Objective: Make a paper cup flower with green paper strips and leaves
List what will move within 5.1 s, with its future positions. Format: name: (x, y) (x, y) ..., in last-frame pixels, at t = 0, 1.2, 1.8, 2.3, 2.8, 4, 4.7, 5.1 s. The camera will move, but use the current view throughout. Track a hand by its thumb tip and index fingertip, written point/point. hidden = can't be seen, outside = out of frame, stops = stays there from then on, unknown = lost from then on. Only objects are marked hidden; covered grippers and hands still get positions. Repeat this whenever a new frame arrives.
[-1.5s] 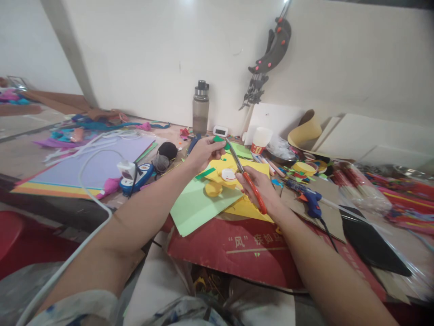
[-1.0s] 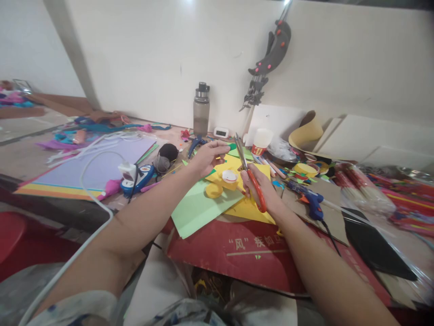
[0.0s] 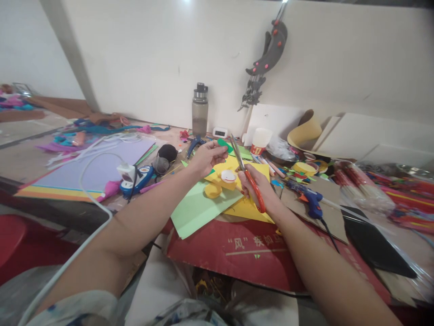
small dark green paper leaf: (225, 145) (223, 143) (223, 144) (224, 144) (225, 136) (228, 148) (232, 148) (232, 151)
left hand: (230, 148)/(222, 148) (228, 147)/(224, 148) (229, 148)/(223, 147) (226, 143)/(220, 146) (224, 142)/(218, 143) (228, 155)/(226, 151) (233, 151)/(229, 150) (236, 155)/(230, 152)

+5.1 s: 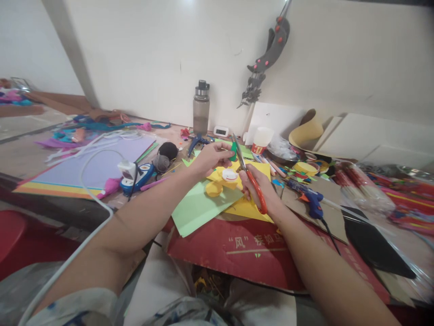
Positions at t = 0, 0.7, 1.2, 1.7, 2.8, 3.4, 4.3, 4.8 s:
red-handled scissors: (250, 175) (249, 175) (249, 176) (248, 175) hidden (250, 174) (249, 185) (249, 185)
small dark green paper leaf: (234, 149) (233, 150) (233, 150) (233, 150) (231, 151) (237, 157) (243, 166) (241, 167)
left hand: (238, 153)/(231, 151) (239, 154)/(231, 150) (238, 154)/(231, 151) (238, 153)/(230, 151) (236, 153)/(228, 152) (238, 159)/(230, 158) (222, 171)/(226, 169) (226, 171)/(226, 166)

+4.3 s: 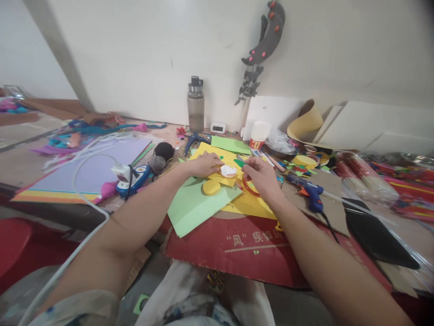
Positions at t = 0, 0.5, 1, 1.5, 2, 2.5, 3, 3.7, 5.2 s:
round white and yellow cup base: (229, 170) (232, 170) (222, 164) (219, 167) (221, 165) (225, 158) (227, 168) (220, 160) (234, 160)
left hand: (219, 169)/(224, 167) (223, 169)/(223, 164) (207, 153)/(214, 149) (219, 164)/(220, 163) (218, 168)/(216, 169) (223, 162)/(221, 164) (218, 159)/(219, 154) (228, 162)/(225, 162) (236, 168)/(238, 164)
right hand: (242, 166)/(244, 166) (241, 167)/(242, 168) (243, 168)/(243, 169) (245, 169)/(235, 164) (245, 169)/(236, 165) (248, 167)/(242, 162) (245, 167)/(242, 163) (240, 175)/(235, 176) (239, 168)/(241, 167)

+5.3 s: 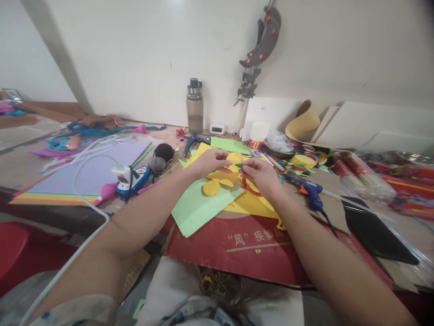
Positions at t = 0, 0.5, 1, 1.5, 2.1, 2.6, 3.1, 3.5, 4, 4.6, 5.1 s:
small dark green paper leaf: (239, 166) (239, 166) hidden hidden (241, 166) (243, 164) (236, 172) (237, 174) (240, 179) (240, 183) (242, 175)
round white and yellow cup base: (235, 158) (232, 161) (236, 161) (237, 162) (235, 159) (234, 160) (231, 175) stops
light green paper circle: hidden hidden hidden hidden hidden hidden hidden hidden hidden (202, 168) (218, 151)
left hand: (236, 165)/(236, 162) (233, 163)/(235, 156) (239, 158)/(240, 160) (239, 167)/(241, 166) (238, 168)/(240, 153) (230, 159)/(234, 162) (218, 162)/(221, 162) (218, 168)/(218, 169) (204, 166)/(204, 165) (203, 167)/(201, 162) (218, 146)/(216, 147)
right hand: (239, 167)/(242, 166) (238, 168)/(241, 166) (239, 170)/(233, 174) (241, 174)/(231, 180) (242, 167)/(241, 164) (242, 165)/(244, 163) (237, 172)/(238, 170) (235, 176)/(237, 174) (241, 182)/(243, 179) (243, 185)/(241, 184) (243, 177)/(244, 175)

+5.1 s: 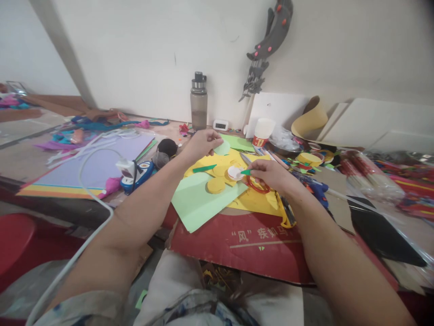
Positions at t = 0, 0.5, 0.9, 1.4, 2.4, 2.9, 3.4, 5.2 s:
small dark green paper leaf: (246, 172) (252, 155) (250, 159) (253, 157) (248, 160) (248, 160) (234, 148) (220, 139)
light green paper circle: (222, 147) (236, 160) (241, 166) (240, 166) (240, 169) (242, 170) (237, 161) (227, 149)
left hand: (222, 141)/(220, 143) (238, 160)/(237, 156) (247, 163)/(244, 163) (247, 162)/(242, 163) (248, 167)/(242, 165) (253, 168)/(242, 167) (240, 156)/(236, 155) (227, 146)/(221, 148)
right hand: (247, 174)/(248, 172) (254, 154)/(255, 154) (254, 157)/(251, 157) (249, 159)/(250, 156) (249, 160)/(248, 158) (252, 154)/(250, 157) (260, 154)/(256, 155) unknown

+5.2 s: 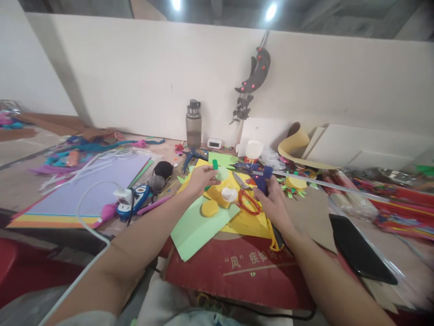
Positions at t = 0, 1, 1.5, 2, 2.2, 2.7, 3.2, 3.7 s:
light green paper circle: (221, 173) (226, 178) stops

